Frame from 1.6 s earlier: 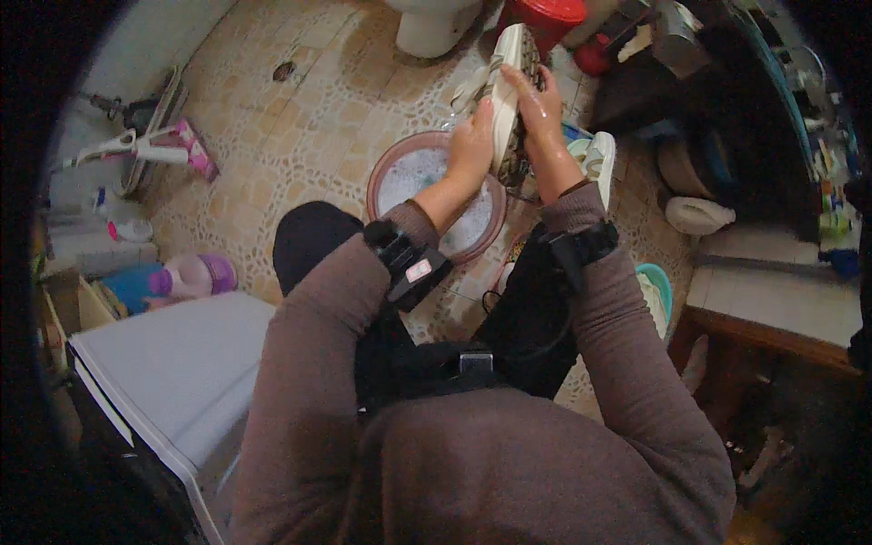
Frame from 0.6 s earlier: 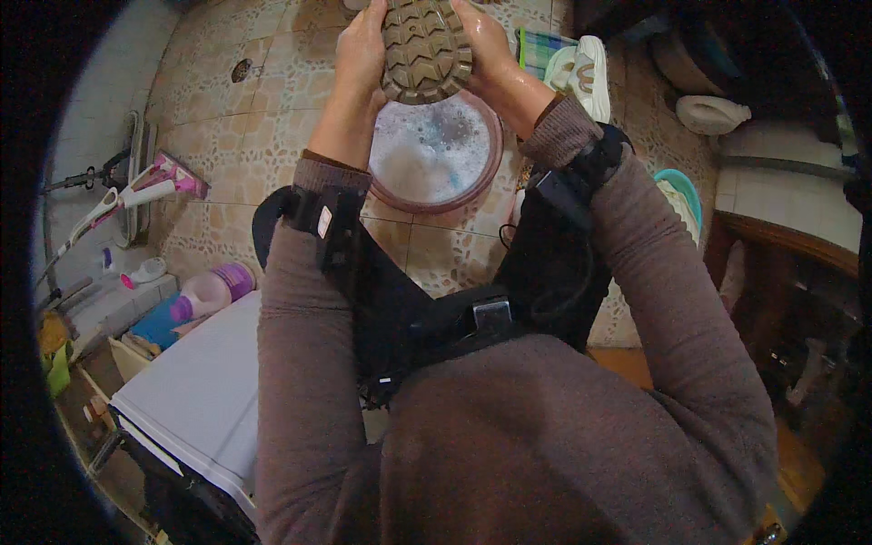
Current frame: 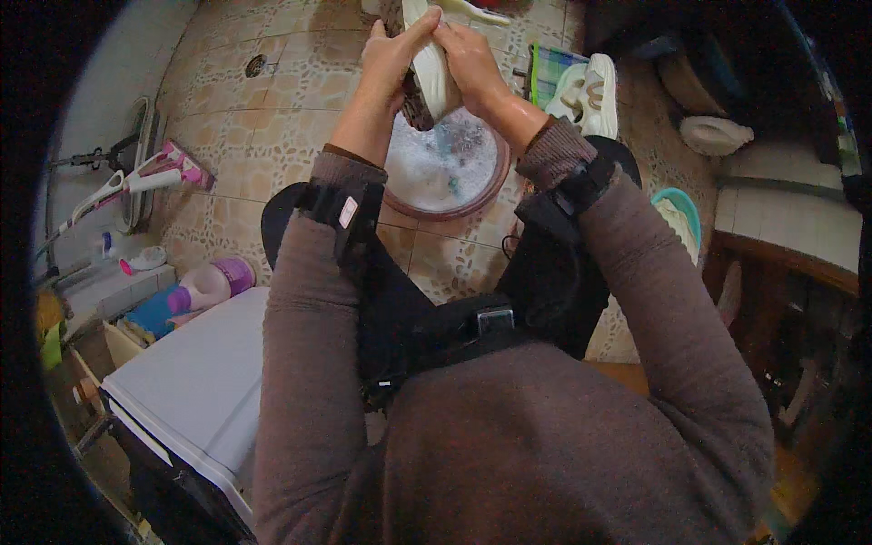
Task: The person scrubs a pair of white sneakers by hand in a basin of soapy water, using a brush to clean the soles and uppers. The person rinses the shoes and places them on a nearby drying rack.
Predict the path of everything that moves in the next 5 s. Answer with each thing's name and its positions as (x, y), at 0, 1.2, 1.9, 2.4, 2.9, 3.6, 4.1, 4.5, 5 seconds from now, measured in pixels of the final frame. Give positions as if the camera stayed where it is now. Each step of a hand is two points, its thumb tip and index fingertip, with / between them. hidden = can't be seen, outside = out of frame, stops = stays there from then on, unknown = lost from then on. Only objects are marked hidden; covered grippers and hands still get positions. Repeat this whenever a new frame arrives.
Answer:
white sneaker with tan trim: (428, 61) (416, 57) (409, 42) (384, 33) (431, 41) (320, 55) (362, 130) (395, 156) (370, 171)
left hand: (425, 10)/(404, 20) (395, 18)/(383, 24) (437, 52)/(369, 14) (397, 50)/outside (429, 91)/(416, 6) (289, 55)/(314, 33) (303, 142)/(364, 102) (354, 152)/(435, 123) (298, 188)/(400, 113)
right hand: (439, 23)/(422, 34) (450, 45)/(418, 52) (444, 9)/(411, 23) (457, 24)/(414, 33) (485, 2)/outside (466, 18)/(432, 33) (423, 108)/(412, 58) (433, 96)/(415, 54) (539, 261)/(488, 262)

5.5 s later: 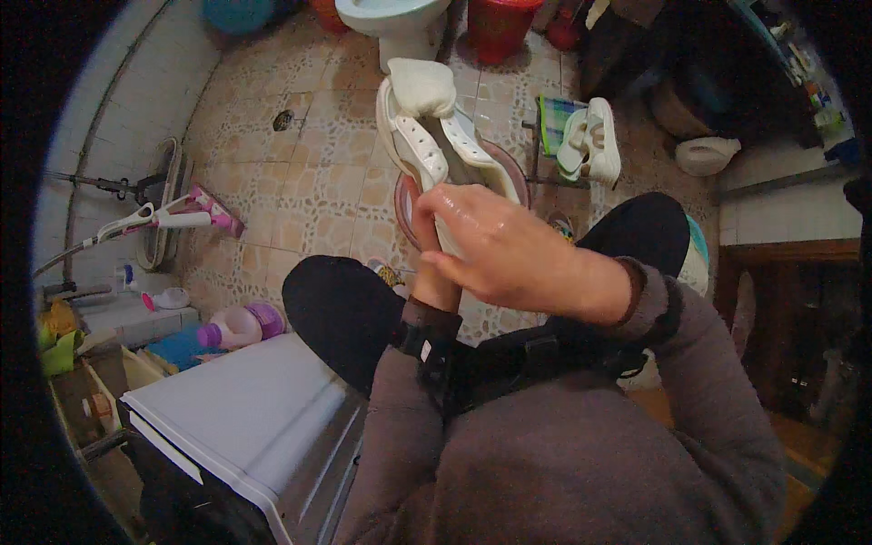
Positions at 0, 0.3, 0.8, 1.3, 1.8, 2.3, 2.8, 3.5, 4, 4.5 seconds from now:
white sneaker with tan trim: (443, 153) (458, 152) (480, 174) (482, 170) (488, 171) (510, 170) (507, 164) (493, 167) (427, 190) (452, 181)
left hand: (400, 185)/(449, 147) (416, 188)/(464, 156) (441, 171)/(495, 150) (450, 173)/(493, 151) (441, 171)/(494, 147) (459, 168)/(514, 154) (458, 163)/(508, 151) (449, 162)/(491, 147) (380, 192)/(433, 150) (407, 184)/(454, 157)
right hand: (438, 257)/(425, 202) (408, 273)/(380, 234) (469, 134)/(454, 96) (484, 98)/(461, 68) (484, 117)/(474, 93) (479, 157)/(455, 148) (473, 104)/(452, 120) (454, 143)/(443, 151) (515, 337)/(488, 311) (514, 317)/(492, 287)

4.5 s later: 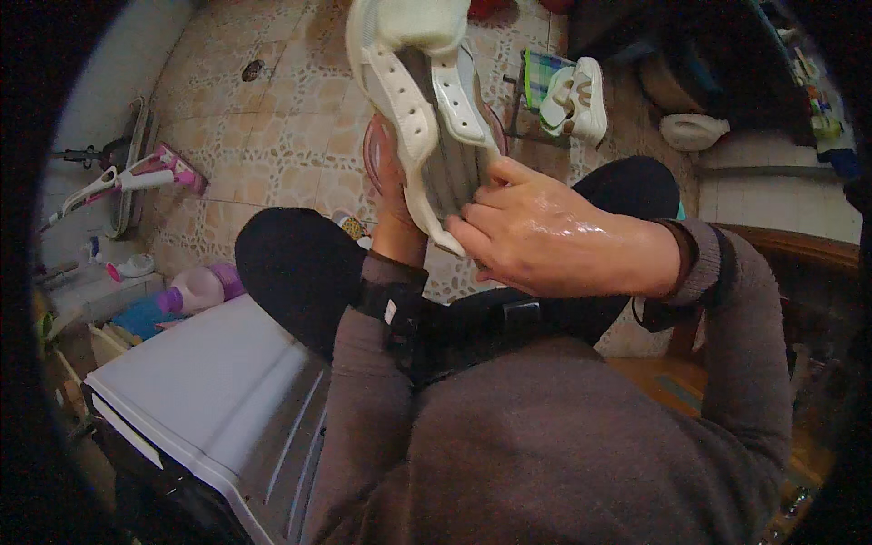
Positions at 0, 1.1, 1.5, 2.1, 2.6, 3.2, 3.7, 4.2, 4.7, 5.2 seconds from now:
white sneaker with tan trim: (429, 116) (465, 108) (457, 107) (476, 111) (479, 110) (479, 113) (398, 114) (413, 89) (427, 90) (429, 112)
left hand: (377, 121)/(432, 96) (425, 102)/(469, 98) (422, 98)/(466, 94) (437, 102)/(457, 96) (440, 101)/(461, 101) (442, 102)/(475, 105) (351, 120)/(405, 91) (361, 107)/(410, 81) (373, 109)/(408, 84) (384, 110)/(420, 79)
right hand: (495, 271)/(471, 234) (444, 42)/(414, 55) (472, 41)/(434, 46) (463, 58)/(426, 59) (463, 72)/(428, 67) (454, 116)/(438, 91) (520, 191)/(478, 154) (449, 182)/(445, 174) (461, 196)/(461, 187) (467, 96)/(437, 65)

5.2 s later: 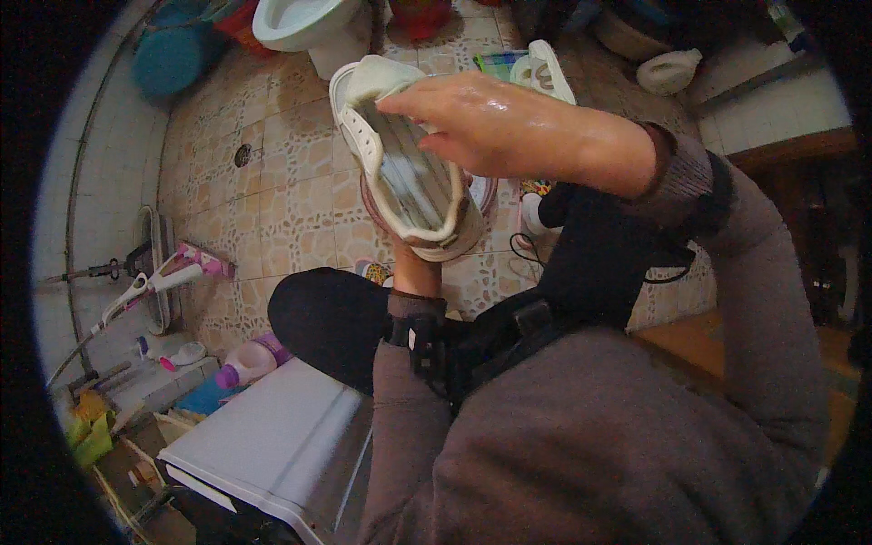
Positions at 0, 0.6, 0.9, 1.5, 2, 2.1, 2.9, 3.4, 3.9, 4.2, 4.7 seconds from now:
white sneaker with tan trim: (409, 163) (392, 154) (399, 155) (410, 155) (419, 171) (422, 167) (411, 170) (420, 170) (424, 162) (429, 173) (408, 186)
left hand: (369, 175)/(391, 136) (364, 179)/(399, 143) (366, 172)/(410, 138) (373, 173)/(415, 144) (390, 170)/(427, 142) (396, 161)/(434, 137) (387, 176)/(425, 151) (376, 171)/(421, 141) (388, 166)/(423, 137) (393, 172)/(425, 148) (370, 190)/(392, 171)
right hand: (430, 148)/(395, 130) (439, 228)/(433, 217) (446, 221)/(441, 212) (452, 230)/(445, 221) (431, 161)/(409, 156) (418, 121)/(394, 114) (468, 72)/(461, 68) (430, 161)/(422, 154) (400, 151)/(388, 147) (403, 168)/(394, 156) (512, 115)/(524, 109)

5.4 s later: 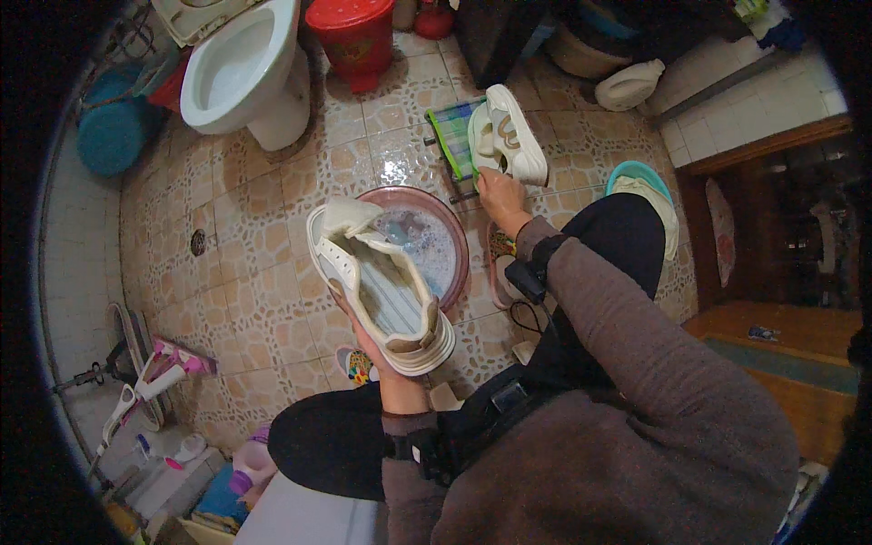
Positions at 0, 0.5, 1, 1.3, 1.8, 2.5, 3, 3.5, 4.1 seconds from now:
white sneaker with tan trim: (381, 286) (387, 277) (382, 278) (382, 280) (379, 283) (388, 277) (400, 243) (407, 229) (405, 231)
white insole with green underside: (482, 144) (482, 144) (482, 144) (482, 144) (476, 141) (483, 148) (489, 148) (478, 164) (446, 202)
left hand: (350, 297)/(373, 264) (355, 300)/(386, 265) (350, 300)/(379, 263) (347, 301)/(380, 264) (348, 302)/(375, 268) (351, 299)/(385, 265) (377, 254)/(408, 222) (378, 239)/(406, 218) (379, 240)/(412, 215)
right hand: (480, 178)/(483, 175) (478, 175)/(479, 168) (480, 194)/(474, 171) (488, 193)/(472, 164) (473, 181)/(471, 160) (489, 154)/(488, 151) (497, 155)/(494, 152) (486, 173)/(483, 167) (449, 208)/(446, 196)

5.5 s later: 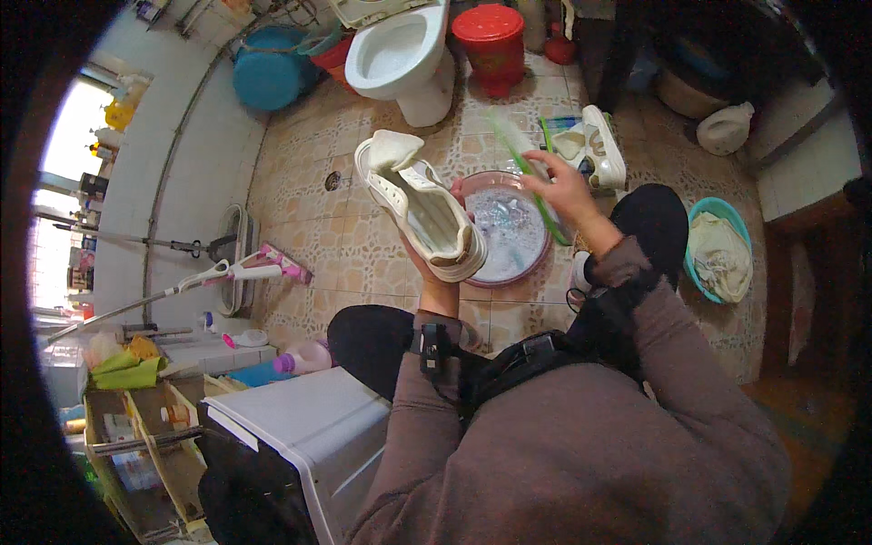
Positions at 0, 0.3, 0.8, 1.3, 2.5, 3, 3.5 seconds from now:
white sneaker with tan trim: (422, 207) (404, 205) (398, 189) (425, 184) (446, 216) (473, 199) (436, 168)
white insole with green underside: (529, 180) (531, 230) (460, 247) hidden hidden hidden hidden
left hand: (397, 219)/(431, 185) (378, 225)/(406, 189) (375, 217)/(408, 185) (408, 204)/(442, 180) (420, 225)/(462, 210) (445, 199)/(485, 193) (410, 201)/(399, 176)
right hand: (520, 183)/(526, 153) (535, 233)/(527, 227) (464, 248)/(462, 233) (428, 197)/(422, 180) (467, 280)/(463, 267) (507, 232)/(499, 217) (501, 218)/(499, 198)

